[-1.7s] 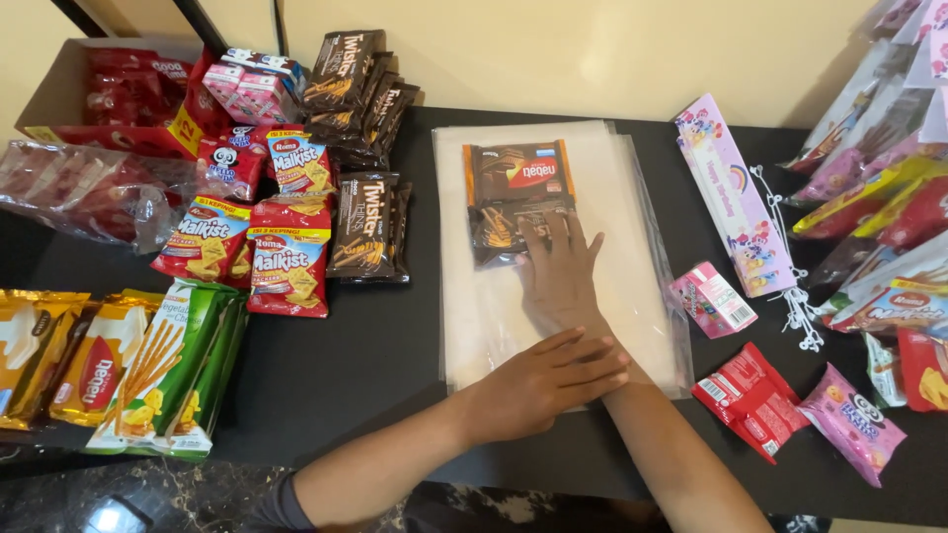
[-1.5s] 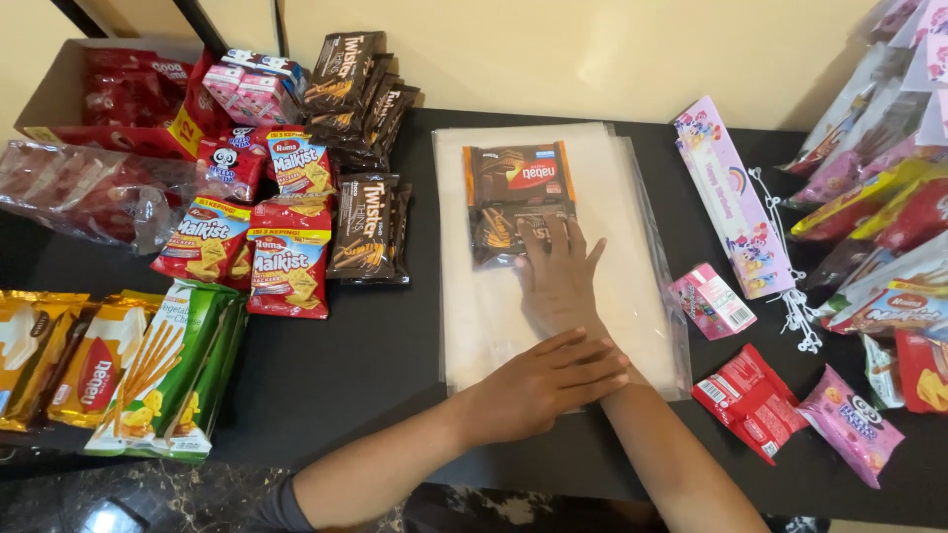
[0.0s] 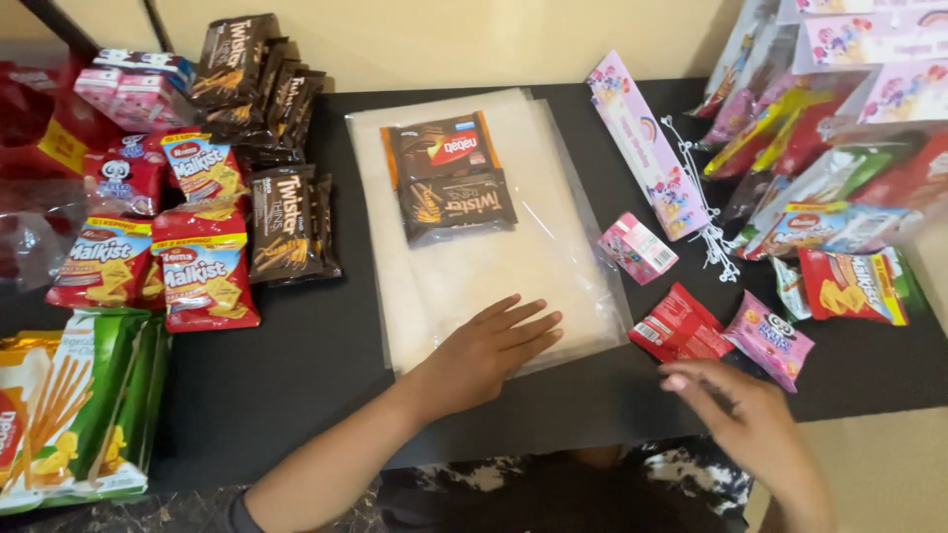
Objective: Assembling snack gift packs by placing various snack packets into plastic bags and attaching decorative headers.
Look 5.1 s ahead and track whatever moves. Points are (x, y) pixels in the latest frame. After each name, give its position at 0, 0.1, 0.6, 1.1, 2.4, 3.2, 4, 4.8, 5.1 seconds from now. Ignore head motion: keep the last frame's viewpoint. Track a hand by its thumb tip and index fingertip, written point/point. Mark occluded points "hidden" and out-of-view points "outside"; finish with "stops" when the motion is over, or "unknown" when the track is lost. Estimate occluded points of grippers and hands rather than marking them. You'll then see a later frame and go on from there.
green vegetable stick snack packet: (797, 287) (797, 287) (798, 284) (825, 283) (536, 294) (550, 368) (565, 370) (572, 360) (568, 354)
red Malkist cracker packet: (850, 284) (850, 284) (850, 284) (871, 280) (850, 297) stops
left hand: (501, 346)/(558, 335) (502, 346)/(559, 336) (503, 344)/(558, 334) (500, 343)/(557, 334) (490, 330)/(507, 259) (506, 301)/(547, 321) (510, 317)/(547, 309) (513, 309)/(522, 305) (518, 315)/(529, 283)
right hand: (677, 389)/(662, 370) (711, 377)/(704, 361) (797, 316)/(810, 324) (827, 313)/(832, 320) (509, 381)/(500, 363) (601, 412)/(601, 357) (598, 419)/(617, 365) (573, 436)/(605, 344) (557, 427)/(607, 334)

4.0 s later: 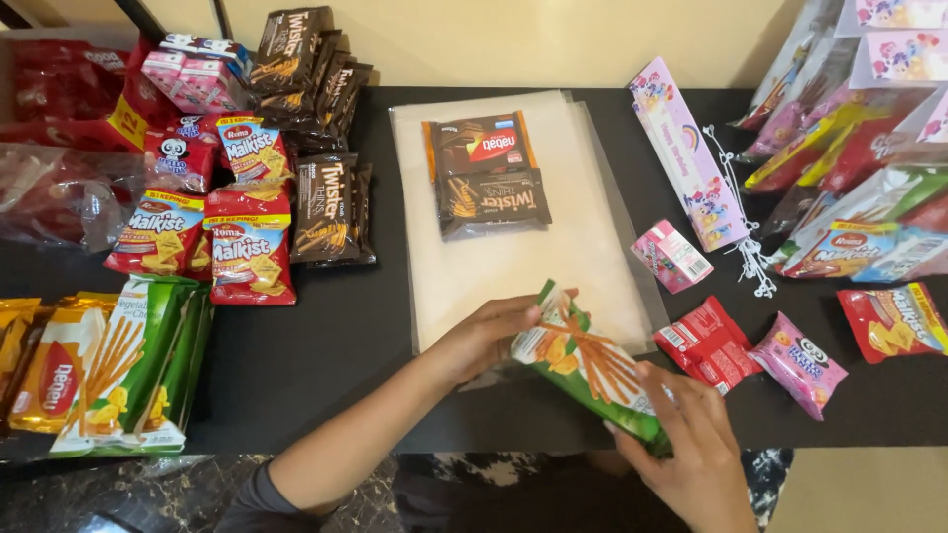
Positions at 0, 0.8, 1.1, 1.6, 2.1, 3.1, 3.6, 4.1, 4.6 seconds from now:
green vegetable stick snack packet: (591, 369) (598, 361) (594, 354) (590, 379) (588, 393) (580, 400) (594, 385) (580, 397) (594, 398)
left hand: (538, 314)/(574, 309) (541, 307)/(550, 303) (546, 313)/(558, 282) (560, 350)/(574, 308) (562, 361)/(572, 328) (555, 334)/(558, 342) (558, 332)/(568, 303) (554, 328)/(556, 345) (547, 339)/(556, 328)
right hand: (618, 423)/(642, 370) (591, 438)/(631, 349) (576, 428)/(633, 340) (620, 379)/(640, 315) (620, 344)/(622, 317) (619, 333)/(622, 316) (630, 320)/(629, 303) (603, 320)/(611, 311) (616, 319)/(620, 309)

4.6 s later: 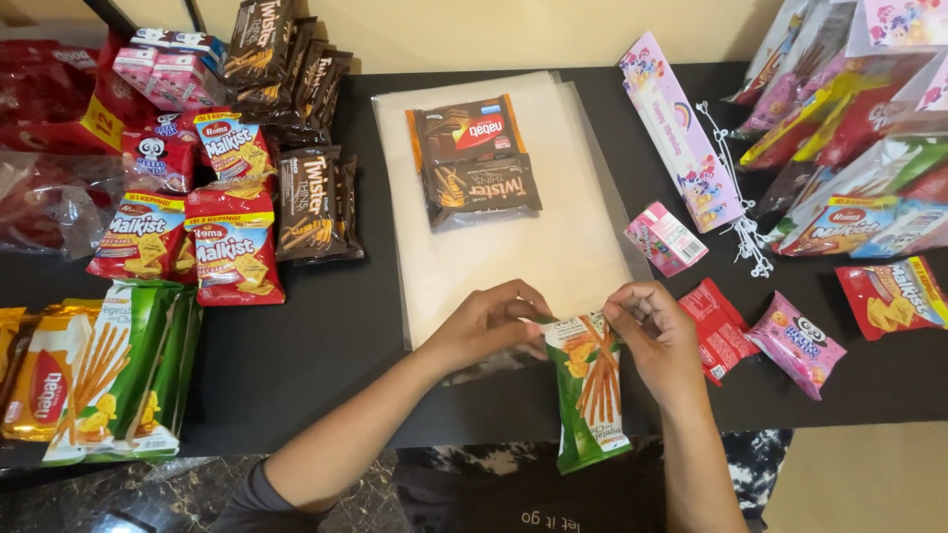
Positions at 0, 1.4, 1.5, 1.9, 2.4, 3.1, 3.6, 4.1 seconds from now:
green vegetable stick snack packet: (588, 389) (574, 385) (577, 386) (569, 393) (573, 403) (561, 358) (635, 433) (664, 430)
left hand: (540, 330)/(549, 318) (546, 319)/(540, 312) (542, 315)/(537, 316) (554, 325)/(543, 326) (558, 338)/(546, 319) (529, 290)/(514, 287) (558, 368)/(570, 363) (534, 333)/(558, 324)
right hand: (610, 306)/(614, 296) (604, 306)/(615, 300) (604, 306)/(615, 299) (579, 320)/(579, 307) (575, 330)/(579, 340) (537, 429)/(583, 336) (660, 496)/(633, 424) (690, 499)/(661, 424)

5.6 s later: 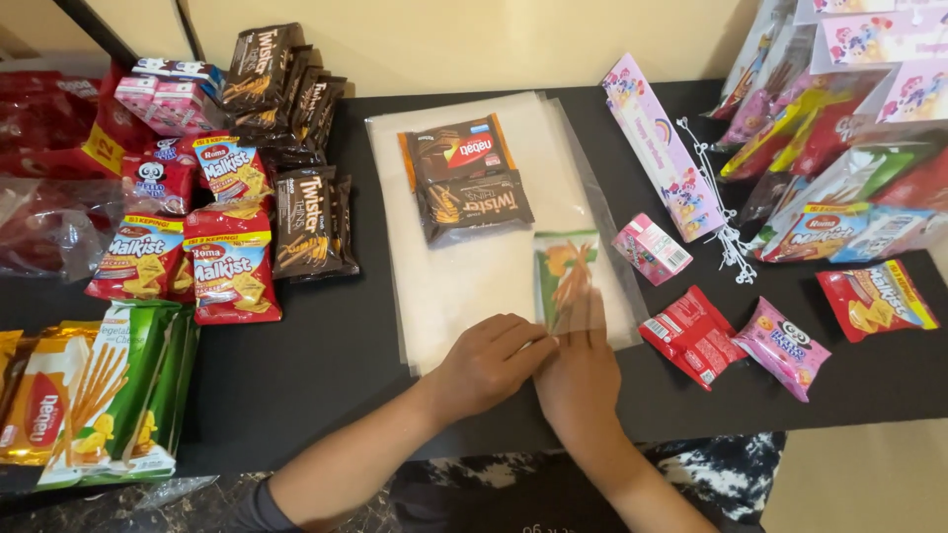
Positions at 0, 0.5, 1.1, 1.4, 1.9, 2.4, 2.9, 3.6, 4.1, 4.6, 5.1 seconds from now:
green vegetable stick snack packet: (569, 290) (558, 225) (560, 206) (551, 178) (540, 149) (536, 147) (538, 159) stops
small pink milk carton: (650, 249) (650, 249) (650, 249) (650, 249) (650, 249) (650, 249) (650, 249) (650, 249) (650, 249) (650, 248) (688, 246)
left hand: (547, 340)/(550, 345) (553, 347)/(553, 349) (567, 349)/(572, 337) (556, 357)/(573, 332) (548, 353)/(577, 326) (548, 351)/(578, 325) (550, 352)/(580, 331) (550, 355)/(579, 333) (553, 357)/(578, 327) (528, 346)/(583, 326) (521, 344)/(583, 324)
right hand: (552, 328)/(564, 282) (531, 273)/(554, 229) (523, 287)/(549, 242) (519, 251)/(544, 212) (507, 206)/(531, 190) (498, 225)/(512, 177) (480, 245)/(489, 203) (462, 239)/(473, 199) (515, 315)/(499, 273) (681, 285)/(689, 256) (684, 269)/(729, 232)

